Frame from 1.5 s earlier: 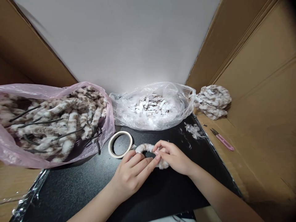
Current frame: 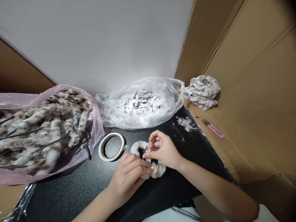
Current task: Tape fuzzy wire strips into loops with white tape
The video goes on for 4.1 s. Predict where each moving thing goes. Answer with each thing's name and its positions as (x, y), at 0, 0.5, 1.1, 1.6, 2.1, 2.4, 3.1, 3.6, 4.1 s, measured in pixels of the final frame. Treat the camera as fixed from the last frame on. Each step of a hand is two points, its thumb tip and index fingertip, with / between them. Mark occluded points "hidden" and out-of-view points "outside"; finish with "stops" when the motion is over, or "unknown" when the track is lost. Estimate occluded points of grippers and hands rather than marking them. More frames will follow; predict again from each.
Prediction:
fuzzy white and brown wire strip: (148, 159) (150, 157) (148, 154) (146, 155) (142, 153) (143, 154) (143, 155) (141, 158) (143, 158)
left hand: (149, 170)/(152, 175) (148, 167)/(152, 168) (151, 165)/(148, 167) (149, 164)/(141, 165) (145, 161)/(142, 174) (142, 160)/(141, 172) (145, 160)/(141, 167) stops
right hand: (142, 160)/(151, 142) (143, 155)/(153, 141) (143, 158)/(153, 147) (143, 163)/(153, 153) (143, 169)/(149, 164) (141, 175)/(146, 167) (150, 159)/(142, 158) (146, 158)/(149, 163) (147, 161)/(147, 161)

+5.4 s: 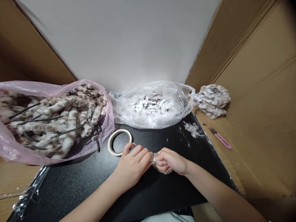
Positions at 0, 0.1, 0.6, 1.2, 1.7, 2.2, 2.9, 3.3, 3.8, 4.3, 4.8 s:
fuzzy white and brown wire strip: (156, 160) (157, 162) (151, 170) (153, 168) (155, 161) (152, 156) (149, 152) (149, 147) (150, 145) (149, 145) (149, 149)
left hand: (150, 159)/(151, 160) (150, 159)/(150, 163) (149, 150)/(149, 170) (148, 149)/(155, 171) (153, 157)/(151, 171) (156, 161)/(155, 169) (151, 161)/(151, 162) (149, 158)/(149, 161) (148, 152)/(145, 155) (152, 152)/(144, 153) (154, 158)/(145, 157)
right hand: (156, 161)/(166, 162) (156, 159)/(166, 162) (156, 147)/(161, 156) (157, 143)/(165, 154) (155, 162)/(152, 156) (155, 156)/(156, 160) (157, 152)/(160, 158) (156, 153)/(155, 159) (154, 154)/(151, 156) (153, 155)/(151, 157) (154, 160)/(154, 160)

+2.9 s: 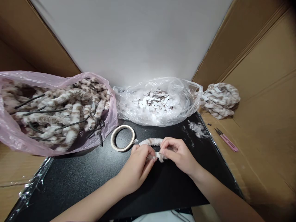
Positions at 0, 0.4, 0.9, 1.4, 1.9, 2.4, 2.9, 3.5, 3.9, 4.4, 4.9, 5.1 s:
fuzzy white and brown wire strip: (153, 149) (152, 145) (154, 142) (152, 143) (153, 147) (154, 150) (153, 151) (154, 151) (153, 152) (157, 157) (155, 158) (154, 160)
left hand: (154, 159)/(154, 160) (152, 156)/(152, 159) (151, 149)/(148, 152) (155, 150)/(148, 150) (157, 156)/(149, 154) (156, 153)/(151, 153) (155, 155)/(150, 166) (156, 158)/(154, 163) (158, 161)/(155, 161) (151, 151)/(150, 164) (148, 143)/(146, 156) (148, 144)/(145, 157)
right hand: (161, 150)/(164, 156) (160, 151)/(159, 157) (158, 152)/(155, 154) (156, 153)/(155, 154) (157, 158)/(157, 158) (159, 154)/(156, 153) (158, 153)/(158, 162) (157, 153)/(163, 162) (156, 154)/(166, 164) (165, 141)/(173, 154) (162, 139)/(159, 159) (161, 140)/(157, 161)

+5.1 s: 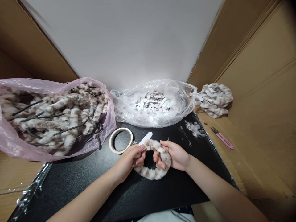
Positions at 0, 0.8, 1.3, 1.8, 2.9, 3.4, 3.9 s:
fuzzy white and brown wire strip: (152, 160) (151, 162) (150, 163) (151, 163) (154, 151) (189, 128) (229, 93)
left hand: (145, 145)/(143, 158) (147, 144)/(142, 157) (149, 144)/(145, 158) (148, 146)/(146, 160) (141, 146)/(142, 139) (141, 145)/(140, 141) (145, 149)/(145, 149)
right hand: (159, 141)/(155, 162) (157, 143)/(158, 160) (156, 144)/(159, 159) (159, 138)/(165, 155) (157, 148)/(155, 148) (198, 107)/(193, 118) (214, 86)/(216, 83)

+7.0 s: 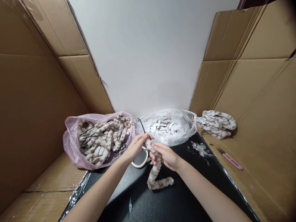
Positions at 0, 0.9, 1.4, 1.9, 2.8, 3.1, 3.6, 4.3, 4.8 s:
fuzzy white and brown wire strip: (154, 171) (156, 175) (158, 176) (160, 178) (164, 178) (165, 180) stops
left hand: (150, 134)/(153, 139) (150, 136)/(149, 137) (149, 139)/(148, 140) (152, 143)/(151, 141) (149, 143)/(147, 147) (150, 145)/(148, 149) (152, 148)/(150, 152) stops
right hand: (151, 144)/(148, 151) (149, 148)/(147, 153) (148, 147)/(148, 155) (148, 146)/(149, 154) (150, 149)/(151, 157) (149, 152)/(152, 160) (150, 151)/(152, 160) (150, 149)/(152, 157) (151, 148)/(153, 158)

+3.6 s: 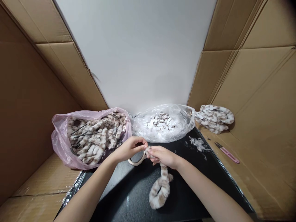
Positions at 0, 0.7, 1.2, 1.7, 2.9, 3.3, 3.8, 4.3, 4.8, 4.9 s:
fuzzy white and brown wire strip: (164, 179) (165, 179) (165, 179) (166, 180) (166, 182) (167, 183) (167, 183) (167, 183) (164, 167) (165, 158)
left hand: (148, 146)/(147, 150) (146, 144)/(145, 149) (147, 144)/(147, 149) (149, 147)/(148, 152) (148, 144)/(149, 148) (150, 146)/(151, 150) (150, 144)/(149, 147) (152, 146)/(152, 149) (168, 165)/(170, 174) (165, 162)/(166, 171)
right hand: (147, 149)/(149, 158) (147, 147)/(149, 155) (147, 146)/(150, 156) (148, 147)/(150, 156) (148, 149)/(151, 157) (149, 148)/(151, 156) (149, 146)/(152, 154) (151, 145)/(154, 153) (171, 122)/(172, 129) (177, 119)/(179, 125)

